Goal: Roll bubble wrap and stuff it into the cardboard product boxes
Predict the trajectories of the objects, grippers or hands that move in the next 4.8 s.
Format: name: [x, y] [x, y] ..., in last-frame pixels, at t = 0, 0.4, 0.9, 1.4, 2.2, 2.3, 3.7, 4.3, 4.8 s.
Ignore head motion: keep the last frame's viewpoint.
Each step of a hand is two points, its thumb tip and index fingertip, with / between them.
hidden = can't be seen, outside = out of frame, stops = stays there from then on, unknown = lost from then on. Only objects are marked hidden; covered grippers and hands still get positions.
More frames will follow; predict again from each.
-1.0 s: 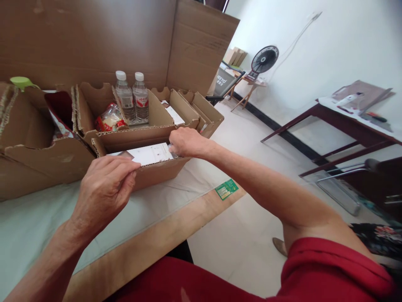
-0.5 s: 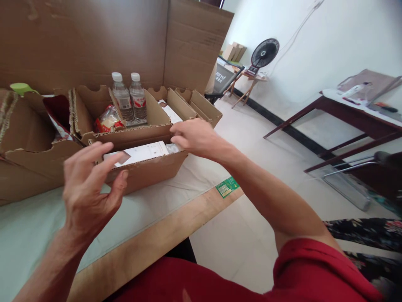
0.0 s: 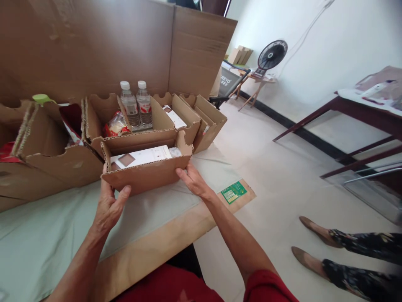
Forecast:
cardboard box with white carton: [148, 164] [137, 164] [146, 140] [135, 137] [176, 179] [173, 174] [144, 113] stops
cardboard box with red and clear snack bag: [108, 119] [108, 119] [108, 119] [108, 119] [108, 119] [108, 119] [108, 119] [103, 159] [158, 186]
right hand: [176, 168]/[173, 157] [183, 171]/[181, 156] [185, 157]/[182, 134] [188, 159]/[187, 126] [200, 207]/[205, 186] [193, 198]/[196, 182] [155, 169]/[152, 164] [145, 175]/[141, 179] [188, 206]/[191, 192]

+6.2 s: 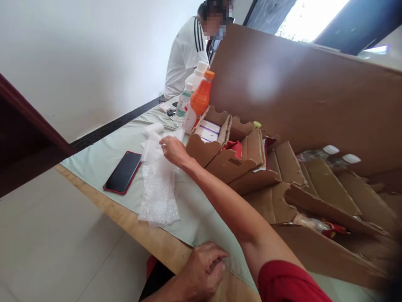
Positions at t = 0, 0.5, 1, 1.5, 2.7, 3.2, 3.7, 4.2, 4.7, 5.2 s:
long bubble wrap strip: [158, 138] [162, 131] [237, 253] [256, 275] [251, 273] [245, 265] [246, 267] [246, 272] [258, 282] [244, 271]
left hand: [221, 266]/[230, 261] [218, 254]/[223, 246] [227, 258]/[219, 238] [245, 276]/[241, 263] [220, 245]/[218, 214] [220, 266]/[223, 242] [234, 277]/[238, 265] [212, 237]/[210, 233] [213, 277]/[227, 261] [206, 268]/[210, 256]
right hand: [164, 146]/[159, 147] [168, 138]/[167, 132] [262, 264]/[245, 246] [263, 283]/[274, 264] outside outside/[283, 287] [255, 289]/[247, 270] [305, 298]/[295, 287] outside outside

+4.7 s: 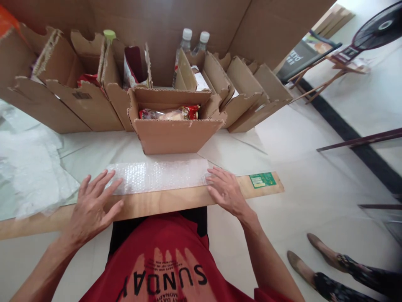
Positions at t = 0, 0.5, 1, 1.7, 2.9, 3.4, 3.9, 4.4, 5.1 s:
long bubble wrap strip: [160, 176] [157, 176] [156, 182] [131, 183] [125, 171] [122, 170] [130, 193] [151, 185] [236, 73]
left hand: [122, 198]/[127, 181] [118, 196]/[122, 186] [97, 182]/[96, 184] [115, 230]/[123, 204] [124, 200]/[121, 187] [106, 186]/[106, 181] [124, 197]/[130, 188] [151, 205]/[143, 183] [154, 151]/[147, 116]
right hand: [207, 185]/[202, 180] [215, 172]/[212, 168] [200, 183]/[197, 175] [151, 202]/[141, 206] [141, 193]/[135, 188] [135, 185]/[130, 178] [138, 191]/[144, 171] [139, 201]/[150, 194] [247, 90]/[243, 78]

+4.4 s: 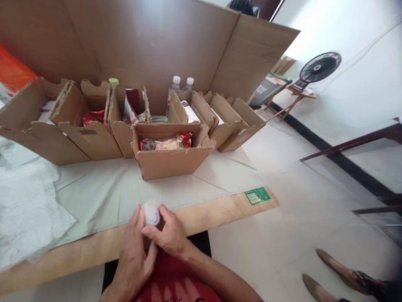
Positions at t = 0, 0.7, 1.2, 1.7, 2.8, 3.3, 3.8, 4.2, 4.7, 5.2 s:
cardboard box with red and clear snack bag: [171, 151] [171, 151] [171, 151] [171, 151] [191, 127] [151, 127] [186, 170] [187, 164] [178, 146] [165, 114]
long bubble wrap strip: [151, 213] [218, 119] [192, 154] [205, 181] [205, 181] [205, 181] [205, 181] [205, 181] [205, 181] hidden
left hand: [151, 236]/[141, 211] [153, 178]/[149, 150] [150, 166]/[154, 159] unknown
right hand: [139, 233]/[149, 223] [228, 128]/[224, 120] [197, 151]/[196, 158] [220, 137]/[215, 135] [255, 145]/[239, 129] [214, 147]/[213, 126] [215, 207]/[218, 190] [206, 186]/[205, 178] [191, 171]/[190, 173] [184, 165]/[181, 166]

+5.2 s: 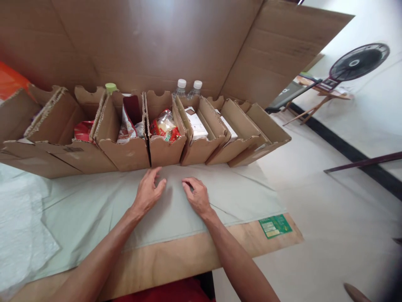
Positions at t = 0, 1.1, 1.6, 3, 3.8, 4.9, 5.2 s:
cardboard box with maroon and white pouch: [123, 133] [121, 190] [157, 197] [164, 186] [164, 186] [164, 186] [158, 186]
short bubble wrap sheet: hidden [3, 164] [3, 164] [3, 164] [29, 145] [151, 229] [151, 229]
left hand: [164, 180]/[163, 171] [101, 227]/[92, 211] [129, 228]/[117, 209] [87, 283]/[98, 268] [56, 260]/[66, 247] [105, 244]/[94, 222] [128, 211]/[124, 194]
right hand: [185, 184]/[181, 184] [154, 218]/[154, 230] [196, 233]/[196, 208] [120, 262]/[116, 264] outside [197, 229]/[202, 213] [190, 205]/[191, 194]

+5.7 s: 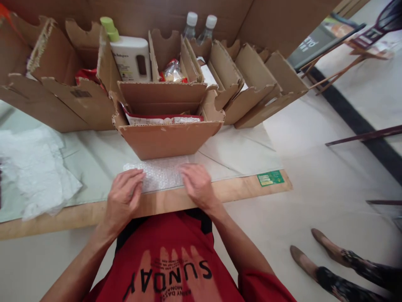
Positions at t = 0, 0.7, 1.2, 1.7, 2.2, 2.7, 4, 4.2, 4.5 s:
short bubble wrap sheet: [160, 174] [157, 174] [156, 183] [158, 177] [158, 180] [119, 195] [126, 175] stops
left hand: [139, 180]/[144, 171] [127, 180]/[123, 171] [117, 187]/[121, 182] [139, 196]/[149, 184] [131, 180]/[132, 173] [110, 214]/[103, 198] [107, 203]/[112, 194] [109, 191]/[112, 185] [113, 199]/[112, 187]
right hand: [182, 173]/[175, 168] [193, 170]/[195, 165] [198, 180]/[189, 176] [160, 194]/[154, 185] [185, 168]/[186, 163] [120, 172]/[110, 169] [128, 194]/[124, 189] [128, 195]/[124, 185] [130, 191]/[127, 187]

